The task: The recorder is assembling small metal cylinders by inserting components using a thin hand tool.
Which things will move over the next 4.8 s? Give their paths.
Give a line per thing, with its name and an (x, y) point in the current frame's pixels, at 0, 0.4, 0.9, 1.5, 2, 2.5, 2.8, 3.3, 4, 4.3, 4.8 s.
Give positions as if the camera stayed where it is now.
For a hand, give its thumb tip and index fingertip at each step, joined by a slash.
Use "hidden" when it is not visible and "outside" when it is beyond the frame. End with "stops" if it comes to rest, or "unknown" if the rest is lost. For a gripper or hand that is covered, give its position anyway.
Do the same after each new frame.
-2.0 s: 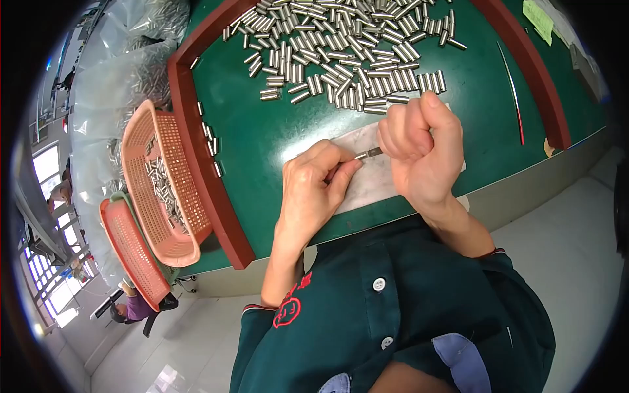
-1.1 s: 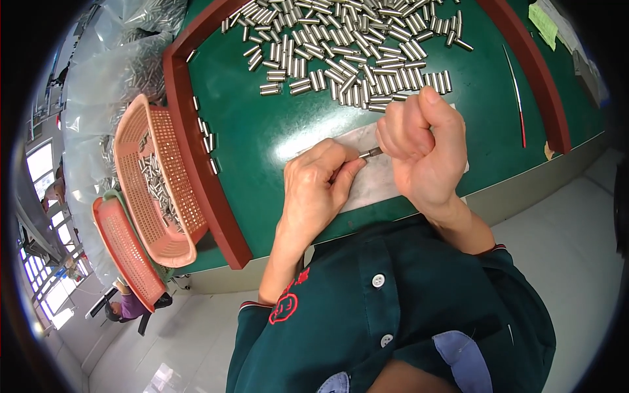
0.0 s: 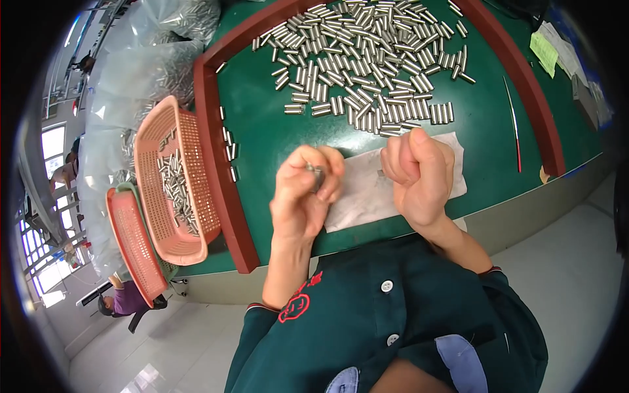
small metal cylinder: (321, 113) (318, 111) (368, 176) (369, 177) (368, 178) (369, 177) (369, 178) (370, 178) (368, 178) (367, 173) hidden
left hand: (306, 173)/(318, 168) (314, 119)/(306, 120) (360, 184)/(351, 179) (360, 184)/(353, 180) (360, 186)/(355, 182) (361, 187)/(356, 183) (362, 189)/(356, 187) (361, 189)/(356, 189) (362, 187)/(356, 189) (359, 180)/(352, 176) (314, 122)/(310, 121)
right hand: (417, 131)/(416, 178) (413, 132)/(414, 179) (428, 125)/(425, 173) (429, 121)/(429, 172) (428, 119)/(429, 170) (426, 116)/(426, 170) (428, 115)/(428, 167) (425, 113)/(427, 168) (412, 124)/(415, 175) (411, 123)/(412, 175) (410, 128)/(412, 175)

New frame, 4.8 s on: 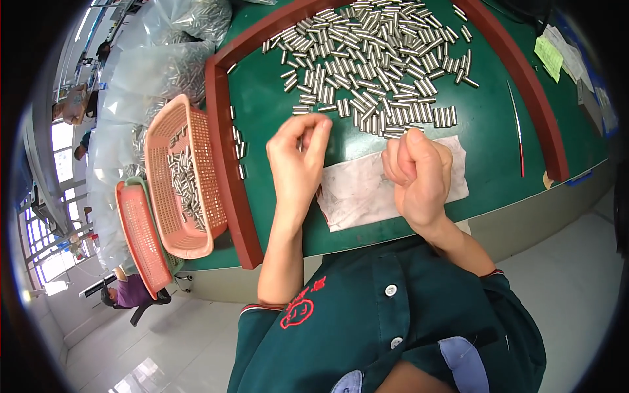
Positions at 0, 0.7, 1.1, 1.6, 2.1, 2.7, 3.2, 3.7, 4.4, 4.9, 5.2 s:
small metal cylinder: (327, 108) (366, 176) (358, 178) (370, 172) (374, 175) (372, 174) (372, 174) (373, 175) (344, 184) hidden hidden
left hand: (323, 124)/(320, 123) (364, 187)/(354, 182) (371, 177)/(351, 175) (367, 181)/(353, 181) (365, 183)/(360, 180) (366, 182)/(362, 181) (367, 182)/(361, 183) (368, 185)/(364, 185) (335, 187)/(330, 185) (198, 174)/(192, 173) (272, 123)/(268, 128)

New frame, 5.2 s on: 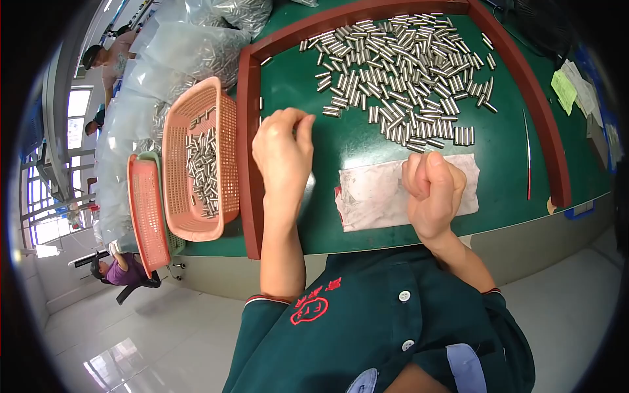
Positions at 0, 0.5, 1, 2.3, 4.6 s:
small metal cylinder: (330, 114) (332, 120) (352, 120) hidden (359, 125)
left hand: (303, 120)/(298, 124) (326, 125)/(323, 117) (345, 127)/(340, 123) unknown

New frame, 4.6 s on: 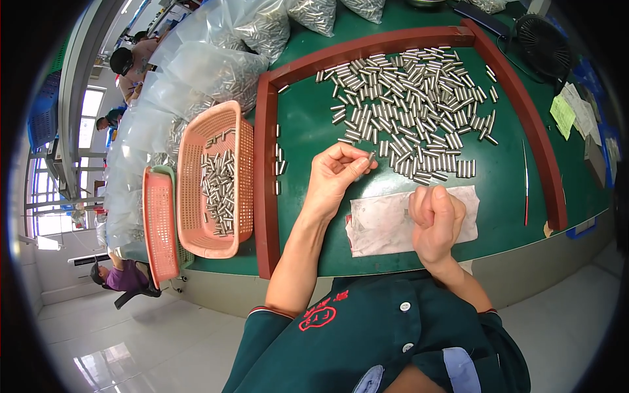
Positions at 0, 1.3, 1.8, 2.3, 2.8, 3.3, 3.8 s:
small metal cylinder: (371, 157) (395, 218) (399, 218) (400, 218) (400, 219) (401, 220) hidden
left hand: (365, 161)/(364, 157) (392, 223)/(392, 215) (391, 222)/(392, 217) (392, 223)/(393, 217) (391, 225)/(393, 217) (391, 226)/(393, 220) (395, 222)/(395, 218)
right hand: (434, 189)/(430, 223) (453, 171)/(448, 209) (455, 170)/(450, 208) (455, 169)/(449, 210) (451, 173)/(446, 215) (444, 179)/(441, 222) (426, 181)/(428, 223)

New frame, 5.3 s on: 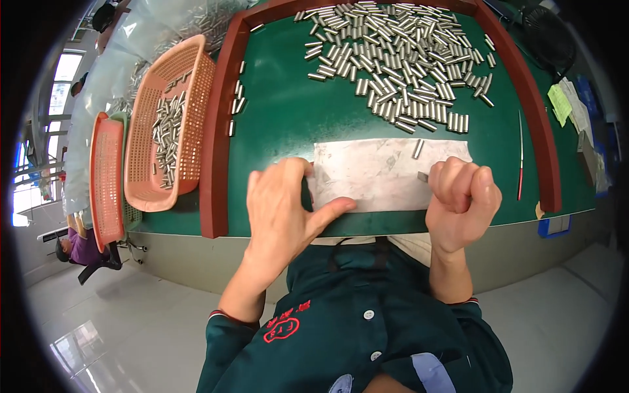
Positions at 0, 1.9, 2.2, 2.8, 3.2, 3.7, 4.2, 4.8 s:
flat metal hand tool: (424, 177) (426, 151) (426, 150) (426, 146) (421, 139) (418, 146) (420, 153) (426, 153)
small metal cylinder: (418, 148) (393, 168) (393, 168) (393, 169) (395, 171) (395, 167) hidden hidden
small metal cylinder: (404, 127) (404, 127) (404, 127) (404, 127) (404, 127) (404, 127) (404, 127) (397, 164)
left hand: (339, 202)/(301, 182) (387, 169)/(387, 162) (386, 170)/(387, 162) (387, 170)/(388, 163) (386, 173)/(387, 166) (390, 168)/(389, 161) (392, 136)/(392, 132) (383, 170)/(382, 165)
right hand: (477, 171)/(462, 207) (477, 119)/(466, 164) (478, 119)/(467, 164) (475, 117)/(462, 164) (466, 120)/(455, 171) (461, 123)/(446, 164) (472, 124)/(458, 166) (479, 128)/(463, 171)

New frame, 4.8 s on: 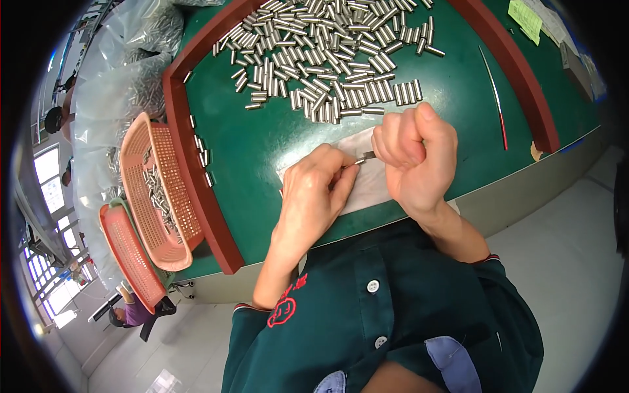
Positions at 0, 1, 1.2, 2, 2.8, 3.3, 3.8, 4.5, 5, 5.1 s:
left hand: (348, 169)/(345, 165) (350, 172)/(347, 168) (351, 172)/(349, 169) (349, 168)/(344, 164) (329, 121)/(337, 108) (354, 169)/(345, 163) (351, 170)/(343, 168) stops
right hand: (422, 104)/(418, 158) (418, 99)/(417, 156) (408, 102)/(409, 160) (398, 99)/(402, 154) (406, 103)/(407, 155) (410, 102)/(412, 156) unknown

